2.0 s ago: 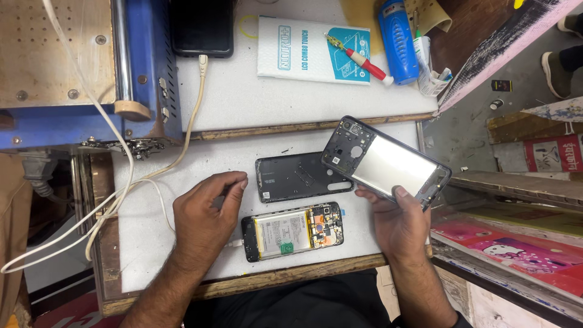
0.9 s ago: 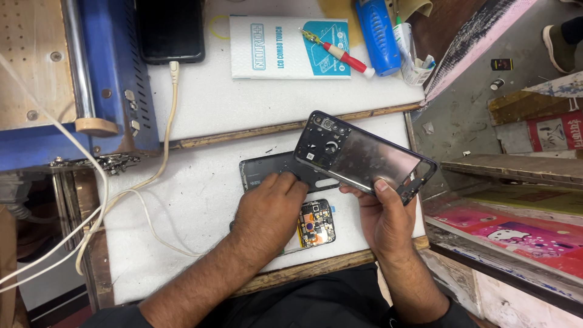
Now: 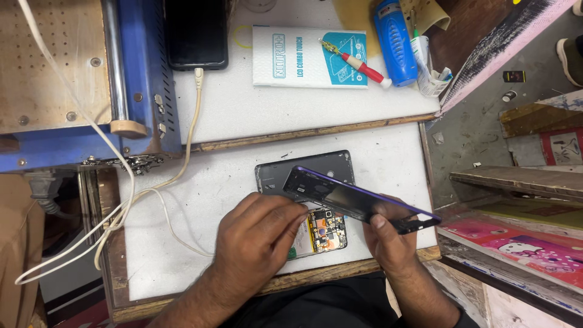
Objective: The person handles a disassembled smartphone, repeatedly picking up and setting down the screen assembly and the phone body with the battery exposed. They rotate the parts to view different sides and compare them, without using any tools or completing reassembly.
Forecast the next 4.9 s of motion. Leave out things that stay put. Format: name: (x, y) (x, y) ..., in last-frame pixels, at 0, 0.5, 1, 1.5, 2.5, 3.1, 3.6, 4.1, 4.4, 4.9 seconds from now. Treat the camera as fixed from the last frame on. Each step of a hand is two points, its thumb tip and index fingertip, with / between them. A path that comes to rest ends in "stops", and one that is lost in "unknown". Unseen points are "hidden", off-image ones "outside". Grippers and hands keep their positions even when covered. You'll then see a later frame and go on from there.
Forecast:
phone mid-frame with silver plate and purple edge: (360, 200) (353, 208) (348, 210) (347, 209) (366, 201) (365, 199) (361, 205) (358, 206) (355, 206) (351, 207)
left hand: (304, 216)/(301, 208) (311, 216)/(318, 205) (314, 219)/(319, 208) (318, 217)/(323, 207) (254, 198)/(256, 183) (259, 199)/(264, 185) (311, 215)/(318, 197) (311, 211)/(321, 199) (312, 210)/(318, 199) (308, 208)/(316, 196)
right hand: (377, 218)/(376, 212) (371, 229)/(370, 210) (368, 230)/(365, 209) (367, 230)/(364, 213) (381, 224)/(373, 203) (382, 221)/(378, 206) (378, 227)/(371, 207) (375, 227)/(370, 204) (372, 227)/(366, 204) (371, 228)/(364, 207)

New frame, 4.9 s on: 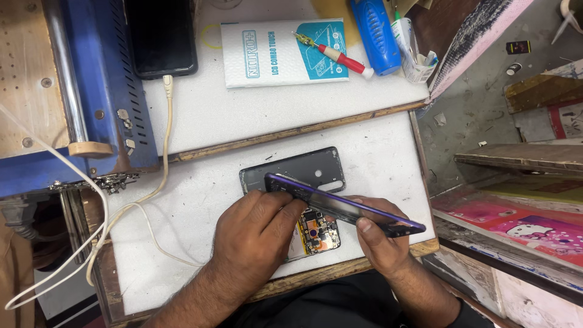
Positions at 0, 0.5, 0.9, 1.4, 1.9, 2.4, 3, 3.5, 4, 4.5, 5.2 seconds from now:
left hand: (293, 213)/(299, 201) (291, 216)/(295, 205) (290, 212)/(295, 201) (291, 216)/(298, 203) (293, 216)/(299, 202) (300, 210)/(296, 201) (297, 216)/(299, 202) (295, 213)/(299, 202) (298, 213)/(298, 202) (298, 211)/(297, 200) (301, 202)/(295, 196)
right hand: (364, 226)/(356, 204) (363, 226)/(355, 202) (362, 224)/(352, 201) (366, 222)/(360, 203) (366, 222)/(361, 202) (367, 223)/(362, 205) (364, 221)/(352, 201) (363, 217)/(349, 205) (365, 217)/(353, 216) (362, 221)/(351, 216) (360, 219)/(348, 198)

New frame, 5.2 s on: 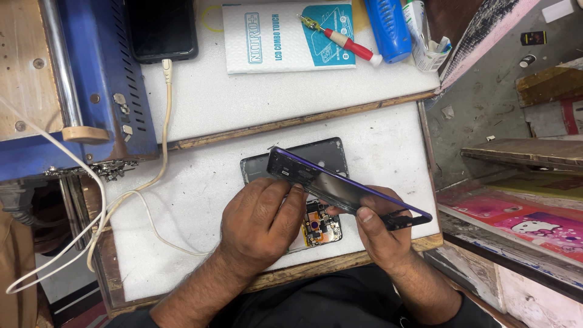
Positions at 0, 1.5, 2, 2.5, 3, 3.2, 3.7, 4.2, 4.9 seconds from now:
phone mid-frame with silver plate and purple edge: (346, 189) (346, 185) (348, 185) (348, 186) (351, 184) (350, 184) (327, 200) (347, 164) (321, 173)
left hand: (303, 193)/(297, 187) (305, 197)/(306, 191) (301, 202)/(302, 191) (297, 195)/(299, 189) (277, 197)/(274, 181) (267, 191)/(269, 170) (265, 177)/(271, 162) (256, 159)/(257, 151) (270, 163)/(267, 154)
right hand: (363, 212)/(351, 191) (366, 207)/(354, 201) (367, 207)/(366, 215) (366, 207)/(371, 223) (370, 206)/(353, 199) (372, 209)/(361, 197) (390, 200)/(347, 155) (351, 157)/(344, 117) (336, 172)/(322, 129)

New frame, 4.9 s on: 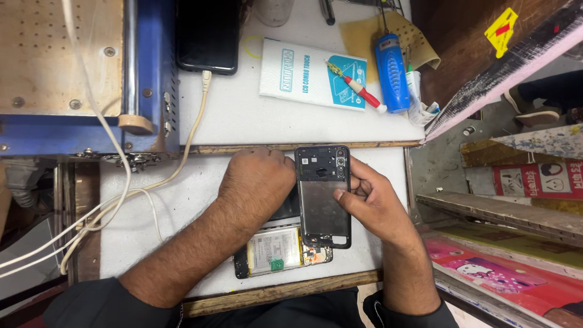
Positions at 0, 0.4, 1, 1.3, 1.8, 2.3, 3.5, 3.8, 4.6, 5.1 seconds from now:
phone mid-frame with silver plate and purple edge: (323, 196) (312, 200) (304, 198) (302, 198) (301, 199) (299, 199) (295, 198) (293, 200) (295, 197) (295, 193)
left hand: (275, 181)/(274, 172) (272, 198)/(272, 193) (313, 204)/(317, 195) (310, 200)/(313, 193) (311, 199)/(308, 189) (315, 199)/(313, 191) (308, 198)/(309, 188) (310, 198)/(308, 186) (316, 200)/(316, 187) (310, 214)/(318, 192)
right hand: (337, 196)/(329, 157) (326, 210)/(328, 147) (317, 218)/(321, 149) (316, 218)/(320, 148) (317, 219)/(319, 154) (316, 219)/(319, 156) (317, 214)/(322, 151) (316, 215)/(320, 152) (317, 213)/(324, 151) (323, 203)/(327, 149)

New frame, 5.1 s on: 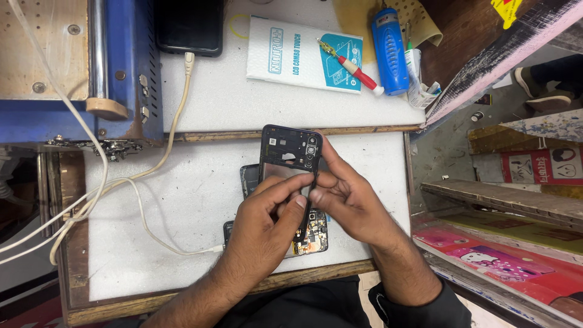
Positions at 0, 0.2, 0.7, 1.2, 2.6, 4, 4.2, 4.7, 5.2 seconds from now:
phone mid-frame with silver plate and purple edge: (287, 181) (289, 181) (294, 178) (292, 178) (288, 187) (284, 193) (280, 196) (284, 194) (293, 214)
left hand: (302, 202)/(311, 180) (303, 205)/(312, 183) (309, 206)/(318, 184) (311, 210)/(321, 183) (267, 194)/(263, 150) (261, 180)/(258, 157) (259, 182)/(256, 158) (261, 182)/(256, 155) (268, 205)/(270, 193)
right hand: (316, 191)/(321, 134) (329, 176)/(327, 133) (334, 176)/(334, 131) (335, 174)/(336, 131) (340, 162)/(331, 132) (308, 209)/(314, 189) (305, 218)/(311, 190) (306, 215)/(314, 189) (346, 200)/(340, 164)

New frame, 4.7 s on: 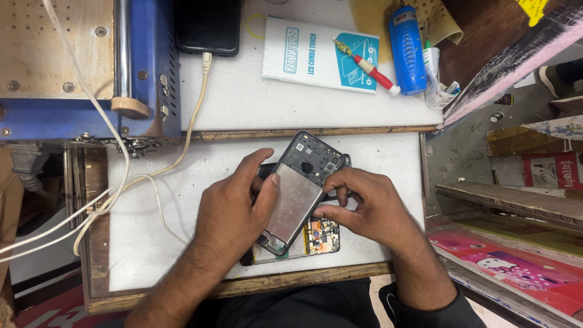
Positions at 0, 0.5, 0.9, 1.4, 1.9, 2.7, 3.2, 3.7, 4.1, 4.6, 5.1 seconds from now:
phone mid-frame with silver plate and purple edge: (297, 193) (306, 213) (355, 217) (365, 203) (345, 187) (310, 176) (304, 174) stops
dark grey phone back cover: (267, 172) (267, 172) (306, 180) (298, 178) (259, 172) (289, 174) (296, 131) (299, 104) stops
phone body with exposed battery and screen: (292, 243) (292, 243) (292, 243) (292, 243) (292, 243) (292, 243) (292, 243) (292, 243) (294, 234) (297, 245) (319, 225)
left hand: (274, 181)/(269, 154) (281, 204)/(283, 192) (286, 204)/(284, 165) (281, 202)/(297, 162) (240, 214)/(237, 155) (267, 211)/(274, 151) (272, 167)/(287, 99) (276, 187)/(287, 139) (271, 246)/(261, 211) (275, 257)/(279, 229) (297, 254)/(301, 239)
right hand: (318, 215)/(327, 189) (360, 200)/(353, 164) (406, 217)/(404, 187) (416, 211)/(421, 177) (391, 194)/(393, 163) (346, 188)/(356, 154) (360, 191)/(363, 166) (363, 194)/(361, 173) (336, 222)/(343, 200) (320, 257)/(340, 217) (324, 249)/(307, 243)

